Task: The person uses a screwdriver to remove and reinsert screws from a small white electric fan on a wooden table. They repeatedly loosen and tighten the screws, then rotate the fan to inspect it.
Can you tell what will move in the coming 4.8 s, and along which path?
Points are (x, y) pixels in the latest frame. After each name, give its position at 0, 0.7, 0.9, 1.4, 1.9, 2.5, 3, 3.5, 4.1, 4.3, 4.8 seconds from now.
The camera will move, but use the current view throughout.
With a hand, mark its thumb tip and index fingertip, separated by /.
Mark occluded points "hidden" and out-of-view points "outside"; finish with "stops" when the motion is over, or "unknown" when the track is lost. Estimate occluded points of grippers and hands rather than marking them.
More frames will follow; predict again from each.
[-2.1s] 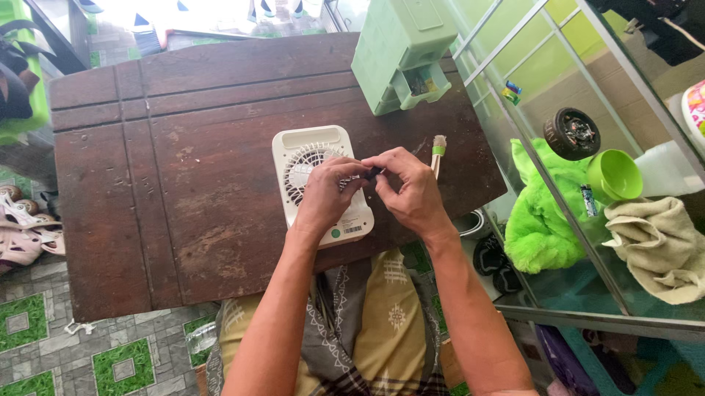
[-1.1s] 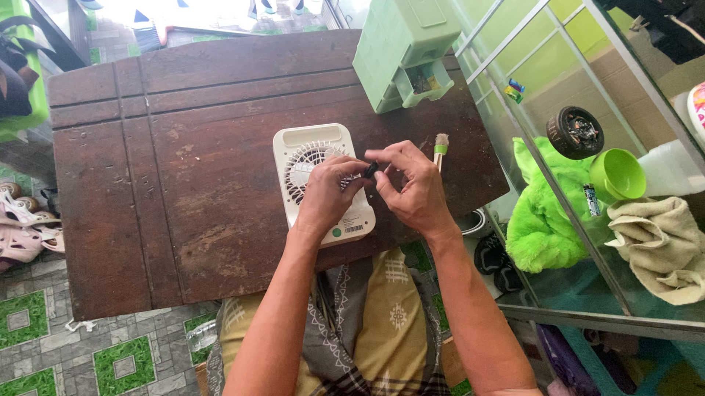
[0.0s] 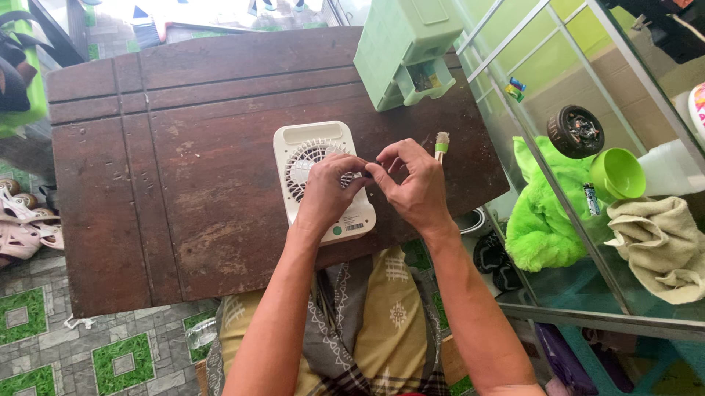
small black-handled screwdriver: (367, 173) (368, 174) (360, 161) (247, 180) (272, 184) (287, 187) (285, 191) (284, 191) (282, 196) (284, 195) (289, 191)
left hand: (368, 182)/(367, 169) (370, 185)/(368, 169) (364, 175)/(363, 165) (259, 179)/(255, 170) (280, 190)/(276, 178) (287, 197)/(282, 186) (288, 199)/(282, 189) (288, 199)/(281, 186) (286, 199)/(282, 187) (286, 201)/(282, 189) (287, 202)/(282, 199)
right hand: (370, 165)/(380, 159) (382, 176)/(376, 149) (390, 156)/(397, 131) (363, 169)/(364, 156) (324, 190)/(322, 173) (277, 196)/(282, 179) (278, 194)/(285, 187) (278, 196)/(282, 187) (283, 202)/(277, 193) (285, 205)/(279, 196) (269, 195)/(299, 178)

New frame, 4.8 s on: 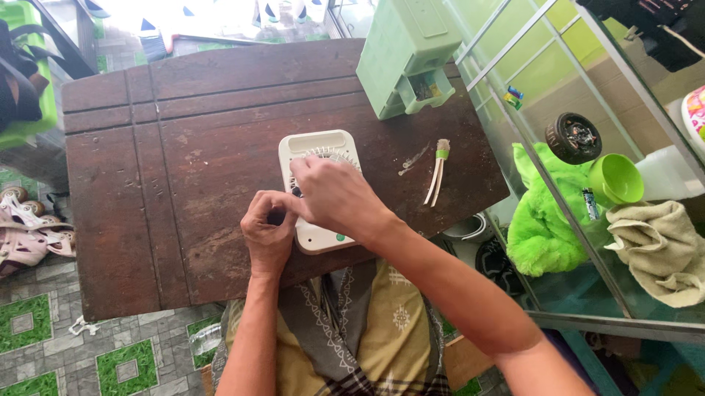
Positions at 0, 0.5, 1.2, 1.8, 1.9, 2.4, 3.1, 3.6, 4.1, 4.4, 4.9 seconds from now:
right hand: (278, 196)/(306, 179) (300, 201)/(304, 201) (294, 201)/(296, 195) (292, 211)/(299, 206) (288, 203)/(295, 203) (293, 203)/(301, 206) (285, 203)/(288, 198) (290, 205)/(293, 203) (294, 207)/(300, 208) stops

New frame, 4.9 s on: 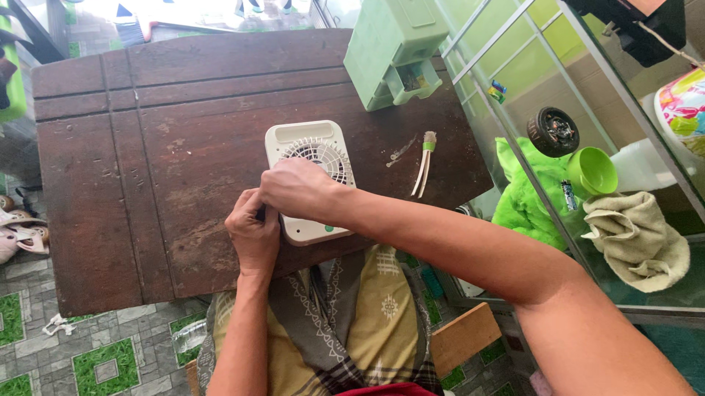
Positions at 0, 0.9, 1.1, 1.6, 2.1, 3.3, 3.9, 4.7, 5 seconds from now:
right hand: (279, 196)/(286, 197) (279, 190)/(289, 193) (277, 190)/(287, 193) (272, 194)/(270, 184) (267, 190)/(281, 177) (271, 187)/(286, 177) (272, 195)/(275, 171) stops

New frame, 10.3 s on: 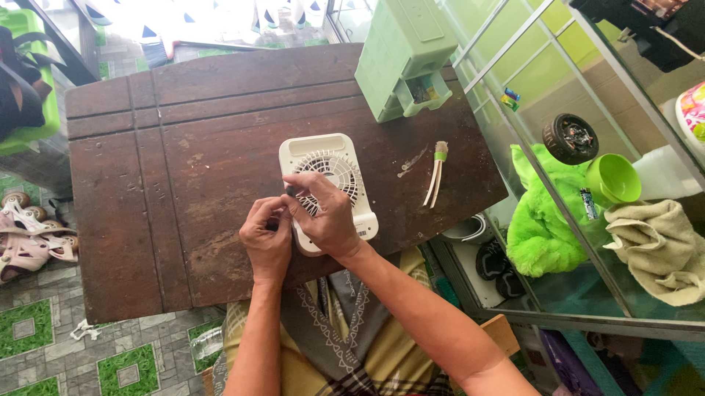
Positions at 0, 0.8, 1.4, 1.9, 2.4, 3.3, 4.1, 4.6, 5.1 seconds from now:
small black-handled screwdriver: (291, 194) (290, 193) (291, 194) (291, 195) (291, 194) (290, 196) (295, 190) (302, 188) (317, 145)
left hand: (288, 207)/(287, 198) (289, 206)/(285, 198) (287, 209)/(286, 198) (287, 208)/(288, 198) (290, 208)/(287, 200) (290, 209)/(287, 201) (273, 201)/(275, 196) (273, 203)/(275, 196) (277, 191)/(276, 180)
right hand: (284, 196)/(288, 176) (289, 197)/(282, 176) (284, 198)/(288, 174) (294, 197)/(285, 183) (287, 198)/(285, 180) (289, 202)/(279, 181) (290, 193)/(289, 176) (310, 186)/(306, 172) (323, 143)/(325, 126)

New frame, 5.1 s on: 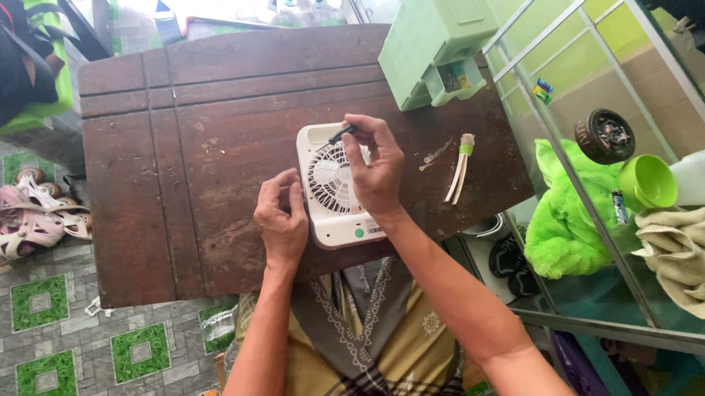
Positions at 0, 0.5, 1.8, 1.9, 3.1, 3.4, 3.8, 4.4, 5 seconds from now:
small black-handled screwdriver: (337, 136) (325, 128) (319, 145) (320, 146) (312, 147) stops
left hand: (292, 183)/(291, 171) (307, 146)/(308, 135) (313, 161)/(310, 155) stops
right hand: (344, 135)/(347, 116) (329, 124)/(328, 106) (314, 148)/(320, 134) (318, 147)/(322, 133) (313, 151)/(309, 121) (312, 148)/(322, 136) (316, 146)/(318, 133) (315, 147)/(312, 131) (309, 154)/(311, 130)

